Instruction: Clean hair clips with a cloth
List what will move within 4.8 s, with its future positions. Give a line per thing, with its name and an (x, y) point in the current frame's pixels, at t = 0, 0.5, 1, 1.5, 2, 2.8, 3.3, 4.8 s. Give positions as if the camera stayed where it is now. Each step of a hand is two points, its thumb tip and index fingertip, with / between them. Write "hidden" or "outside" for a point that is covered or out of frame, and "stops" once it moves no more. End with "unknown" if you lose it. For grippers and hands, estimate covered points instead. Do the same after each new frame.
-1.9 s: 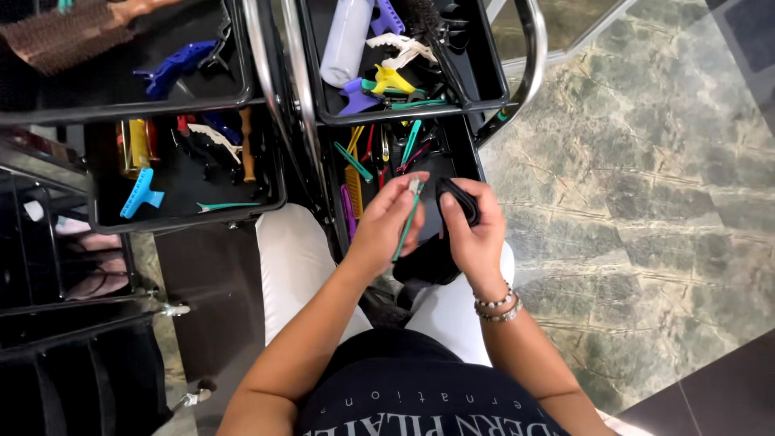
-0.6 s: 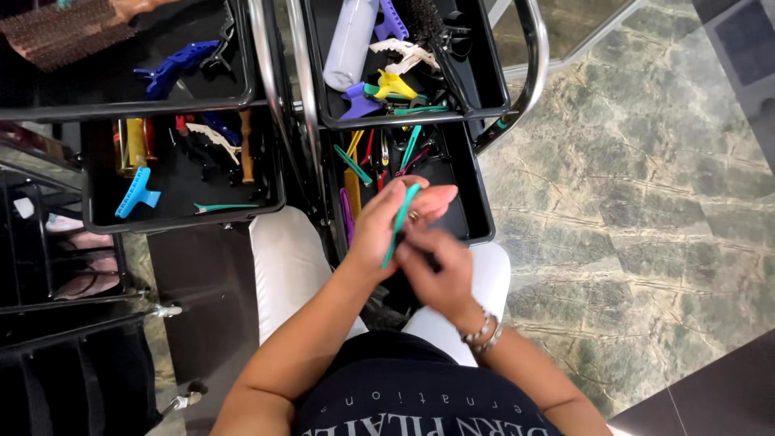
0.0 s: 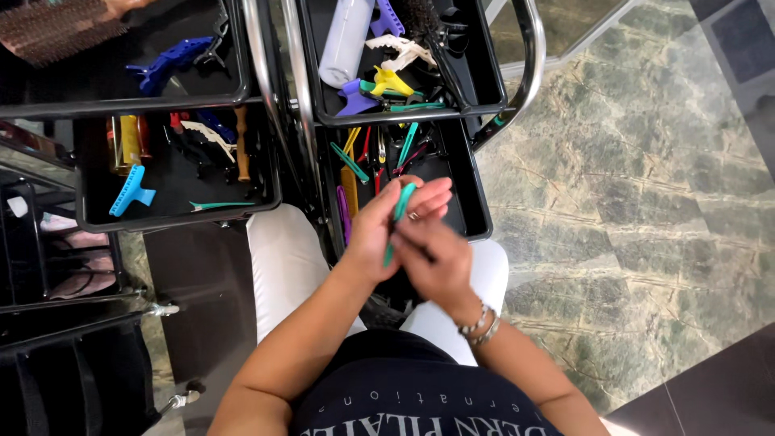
teal green hair clip: (398, 218) (403, 230) (398, 231) (395, 234) (383, 215) (383, 216) (390, 234) (416, 201)
black cloth: (414, 252) (420, 258) (421, 219) (419, 221) (402, 264) (399, 270) (410, 257) (425, 268)
left hand: (396, 182)/(418, 182) (402, 185)/(422, 183) (396, 184)/(415, 185) (393, 186)/(413, 187) (367, 171)/(396, 186) (378, 171)/(396, 172) (394, 181)/(425, 190) (403, 186)/(425, 177)
right hand: (392, 237)/(395, 224) (408, 210)/(410, 201) (400, 209)/(403, 197) (397, 217)/(401, 203) (380, 262)/(381, 246) (379, 267)/(379, 255) (391, 251)/(392, 230) (453, 210)/(443, 201)

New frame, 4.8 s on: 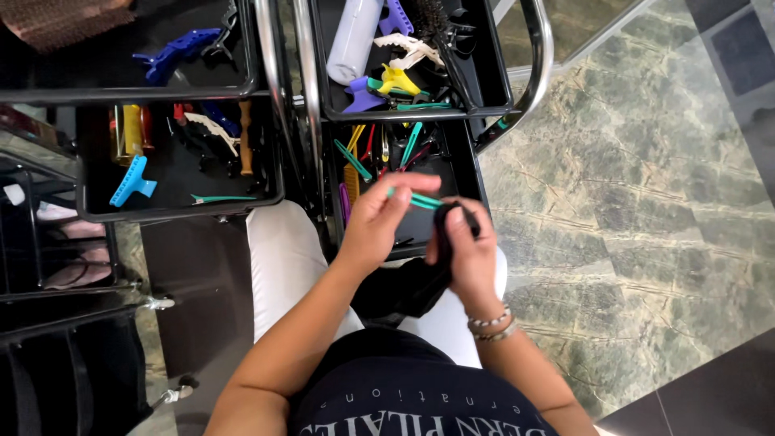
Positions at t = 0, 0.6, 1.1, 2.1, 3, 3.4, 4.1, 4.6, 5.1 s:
teal green hair clip: (420, 201) (434, 206) (457, 218) (459, 237) (471, 233) (469, 237) (460, 229) (458, 231) (453, 217)
black cloth: (426, 269) (467, 247) (441, 259) (438, 266) (456, 285) (437, 284) (437, 289) (442, 288) (439, 282)
left hand: (408, 186)/(430, 178) (415, 232)/(416, 246) (427, 238)/(410, 259) (426, 240)/(406, 262) (436, 250)/(426, 256) (433, 250)/(423, 261) (432, 255)/(419, 258) (434, 256)/(416, 266) (428, 253)/(413, 266)
right hand: (456, 212)/(446, 202) (503, 187)/(500, 178) (438, 223)/(440, 208) (434, 236)/(433, 222) (480, 230)/(466, 223) (443, 253)/(441, 227) (447, 234)/(445, 230) (463, 225)/(460, 236) (433, 240)/(438, 220)

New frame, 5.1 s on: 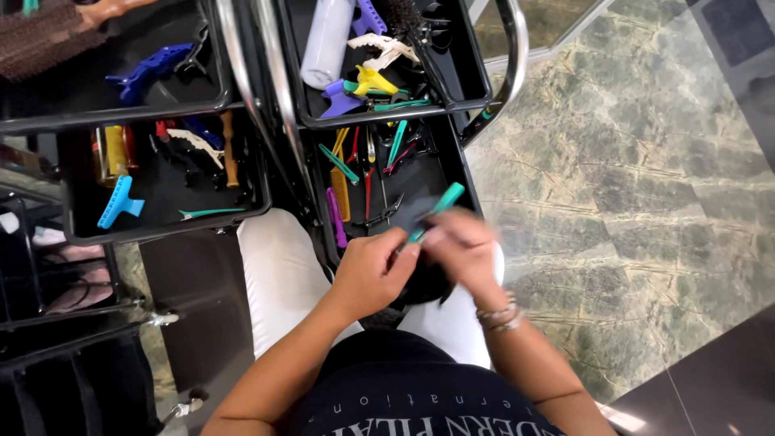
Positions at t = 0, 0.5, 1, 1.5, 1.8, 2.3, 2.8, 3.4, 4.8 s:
teal green hair clip: (438, 210) (442, 212) (421, 224) (432, 229) (432, 233) (440, 218) (442, 224) (416, 200) (391, 209)
black cloth: (429, 276) (420, 275) (434, 257) (440, 254) (444, 254) (458, 240) (454, 252) (437, 253) (411, 284)
left hand: (415, 248)/(402, 261) (414, 245)/(402, 255) (409, 241)/(400, 232) (413, 241)/(418, 270) (414, 238)/(417, 271) (416, 237)/(413, 277) (411, 237)/(409, 253) (392, 226)/(408, 228) (402, 217)/(405, 214)
right hand: (420, 234)/(423, 214) (407, 244)/(414, 226) (436, 211)/(439, 207) (439, 217)/(442, 208) (451, 214)/(451, 205) (484, 179)/(471, 186) (475, 188)/(470, 193) (457, 192)/(453, 193) (421, 237)/(406, 239)

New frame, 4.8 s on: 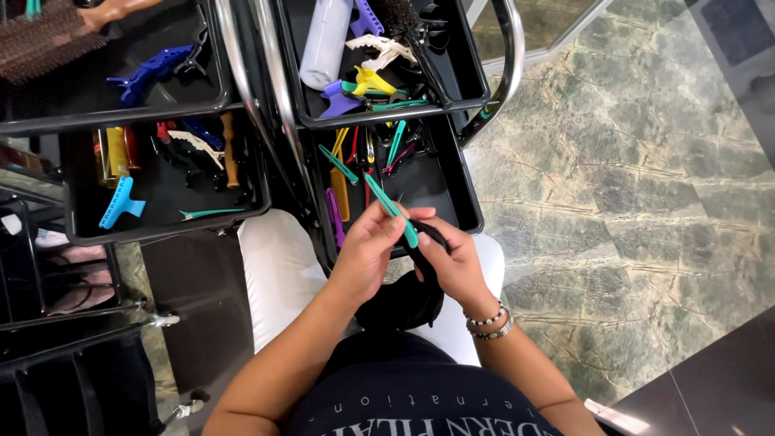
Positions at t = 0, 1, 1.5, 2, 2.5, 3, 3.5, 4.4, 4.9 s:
teal green hair clip: (391, 210) (384, 220) (372, 209) (375, 213) (378, 214) (381, 210) (366, 209) (371, 209) (370, 230)
black cloth: (412, 285) (417, 272) (406, 267) (416, 268) (416, 269) (411, 275) (421, 276) (408, 279) (413, 266)
left hand: (402, 218)/(405, 214) (407, 225)/(414, 224) (387, 211)/(397, 214) (379, 207)/(389, 211) (389, 213)/(402, 216) (400, 222)/(410, 228) (376, 210)/(384, 213) (385, 215)/(393, 218) (400, 224)/(400, 224)
right hand: (421, 237)/(406, 240) (413, 236)/(427, 253) (402, 238)/(407, 230) (427, 231)/(436, 229) (435, 214)/(428, 217) (403, 238)/(403, 240) (425, 238)/(431, 238) (396, 239)/(395, 242) (420, 220)/(414, 230)

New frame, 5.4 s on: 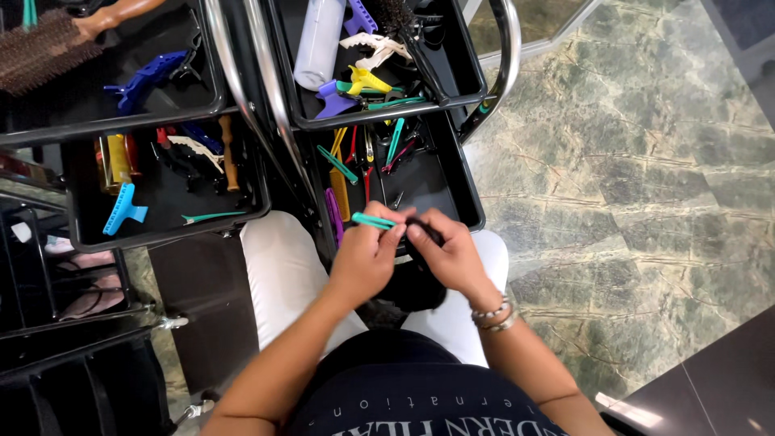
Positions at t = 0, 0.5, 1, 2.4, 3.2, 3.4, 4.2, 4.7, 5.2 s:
teal green hair clip: (378, 223) (367, 225) (380, 221) (413, 209) (429, 228) (430, 230) (420, 192) (390, 94) (368, 99)
black cloth: (415, 276) (406, 266) (425, 289) (408, 274) (421, 278) (428, 276) (437, 250) (438, 223) (429, 236)
left hand: (403, 224)/(402, 219) (395, 221)/(398, 222) (396, 237)/(396, 232) (395, 231)/(411, 225) (412, 243)/(404, 260) (414, 243)/(401, 260) (400, 199)/(400, 198) (377, 94)/(374, 92) (409, 176)/(391, 134)
right hand: (408, 229)/(412, 241) (416, 225)/(406, 236) (401, 245)/(406, 249) (406, 230)/(405, 213) (425, 221)/(419, 220) (436, 216)/(428, 220) (441, 177)/(440, 175) (409, 103)/(402, 84) (430, 170)/(432, 145)

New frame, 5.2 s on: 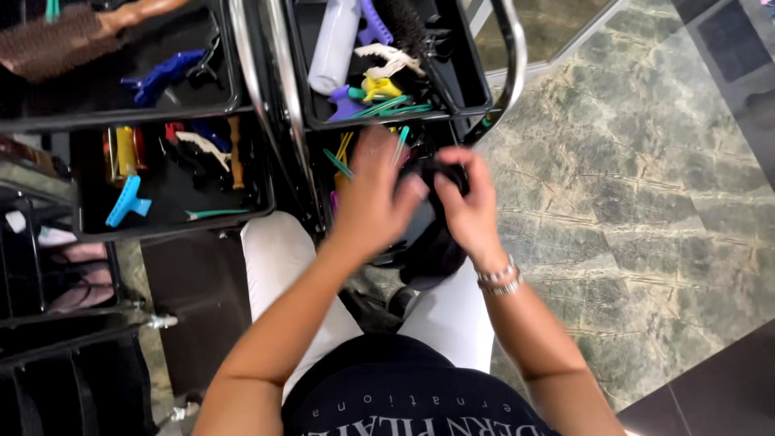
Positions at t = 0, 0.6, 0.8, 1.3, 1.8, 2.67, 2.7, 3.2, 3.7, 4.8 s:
black cloth: (436, 240) (471, 257) (471, 256) (447, 284) (441, 290) (440, 246) (439, 246) (410, 259) (411, 269) (422, 262)
red hair clip: (374, 194) (374, 194) (374, 194) (374, 194) (385, 212) (408, 248) (408, 247) (400, 202) (392, 202) (400, 243)
left hand: (421, 180)/(406, 139) (452, 261)/(457, 248) (445, 260)/(441, 259) (382, 212)/(379, 206) (401, 193)/(384, 188) (421, 210)/(434, 213) (421, 208)/(435, 211) (399, 189)/(411, 162) (386, 180)/(392, 169) (402, 199)/(416, 200)
right hand: (440, 177)/(443, 152) (487, 225)/(455, 191) (493, 234)/(466, 218) (466, 243)/(466, 239) (454, 251)/(453, 246) (440, 219)/(453, 208) (438, 217)/(450, 204) (389, 250)/(396, 232) (412, 246)/(416, 235) (411, 231)/(413, 219)

